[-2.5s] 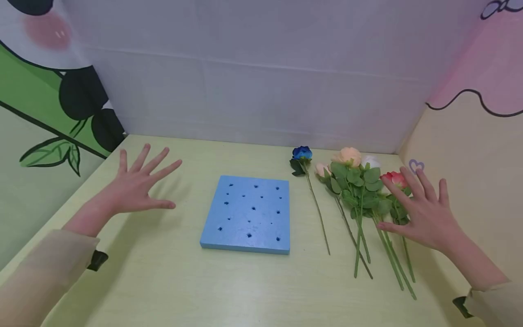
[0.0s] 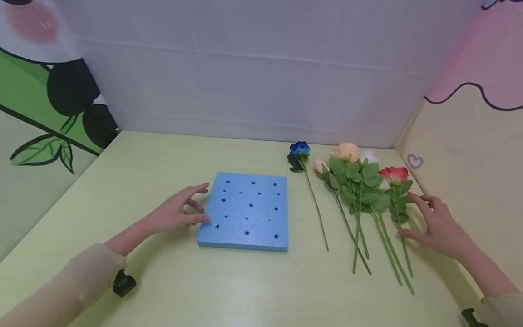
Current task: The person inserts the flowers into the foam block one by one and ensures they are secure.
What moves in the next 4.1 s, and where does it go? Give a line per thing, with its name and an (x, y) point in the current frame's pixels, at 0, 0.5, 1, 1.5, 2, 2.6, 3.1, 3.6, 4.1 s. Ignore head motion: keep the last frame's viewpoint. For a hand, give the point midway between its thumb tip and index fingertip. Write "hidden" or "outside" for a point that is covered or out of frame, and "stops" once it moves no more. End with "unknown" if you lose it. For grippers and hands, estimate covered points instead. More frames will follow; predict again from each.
pink-red rose with leafy stem: (397, 205) (397, 205) (397, 205) (397, 205) (398, 203) (404, 188) (404, 147) (384, 116) (329, 108)
right hand: (395, 211) (394, 216) (391, 222) (388, 223) (391, 220) (398, 207) (395, 171) (371, 142) (317, 136)

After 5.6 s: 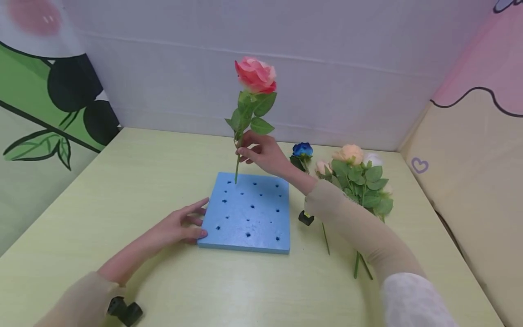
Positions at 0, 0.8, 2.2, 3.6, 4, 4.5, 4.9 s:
pink-red rose with leafy stem: (244, 116) (233, 125) (230, 132) (224, 134) (218, 134) stops
left hand: (203, 213) (199, 222) stops
right hand: (232, 150) (221, 157) (217, 165) (216, 170) stops

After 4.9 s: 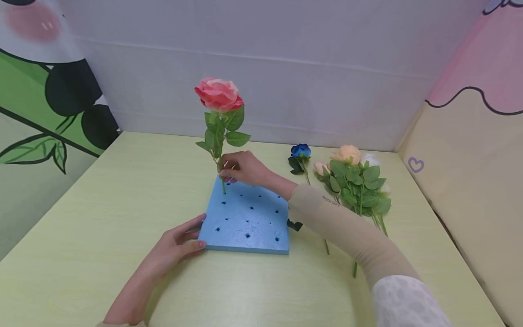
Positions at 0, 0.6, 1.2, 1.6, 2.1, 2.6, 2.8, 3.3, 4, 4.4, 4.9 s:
right hand: (213, 174) (214, 175) (212, 171) (219, 176) (236, 175) (256, 172) (268, 172) (307, 171) (343, 181) (351, 190) (353, 198)

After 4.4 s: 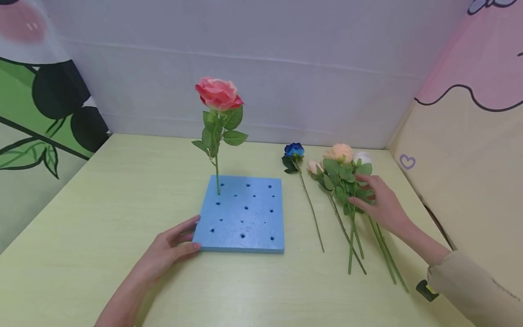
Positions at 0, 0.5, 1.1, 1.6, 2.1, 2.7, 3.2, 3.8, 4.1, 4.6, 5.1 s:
white rose with leafy stem: (355, 192) (355, 192) (355, 192) (354, 191) (355, 188) (364, 183) (366, 160) (335, 139) (333, 133) (337, 133) (339, 141)
right hand: (344, 188) (347, 195) (344, 200) (342, 200) (345, 199) (356, 197) (357, 169) (327, 159) (321, 157) (322, 156) (325, 167)

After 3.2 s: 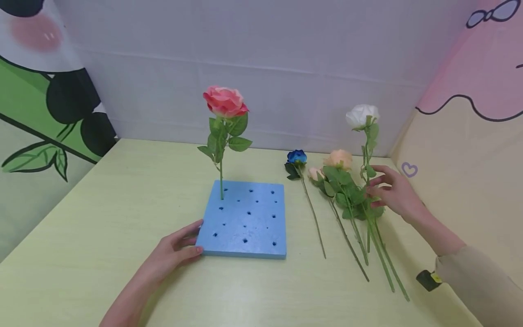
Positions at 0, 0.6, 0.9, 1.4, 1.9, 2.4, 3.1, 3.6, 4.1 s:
white rose with leafy stem: (368, 166) (338, 146) (336, 139) (340, 140) (342, 148) (330, 124) (287, 109) (270, 113) (256, 117)
right hand: (359, 176) (330, 165) (324, 163) (325, 162) (328, 173) (316, 159) (273, 143) (256, 146) (245, 148)

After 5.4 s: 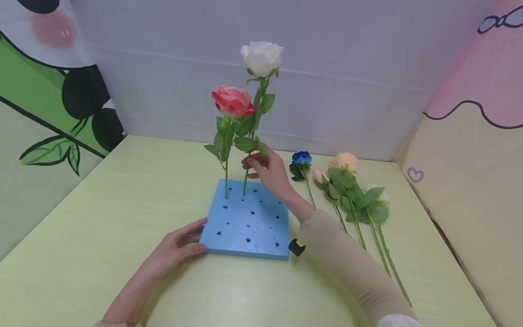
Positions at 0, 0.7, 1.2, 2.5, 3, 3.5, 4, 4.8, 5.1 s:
white rose with leafy stem: (256, 118) (252, 123) (250, 124) (245, 129) stops
right hand: (240, 155) (236, 160) (235, 162) (234, 170) (233, 171) (234, 168) (252, 168) (287, 176) (299, 178)

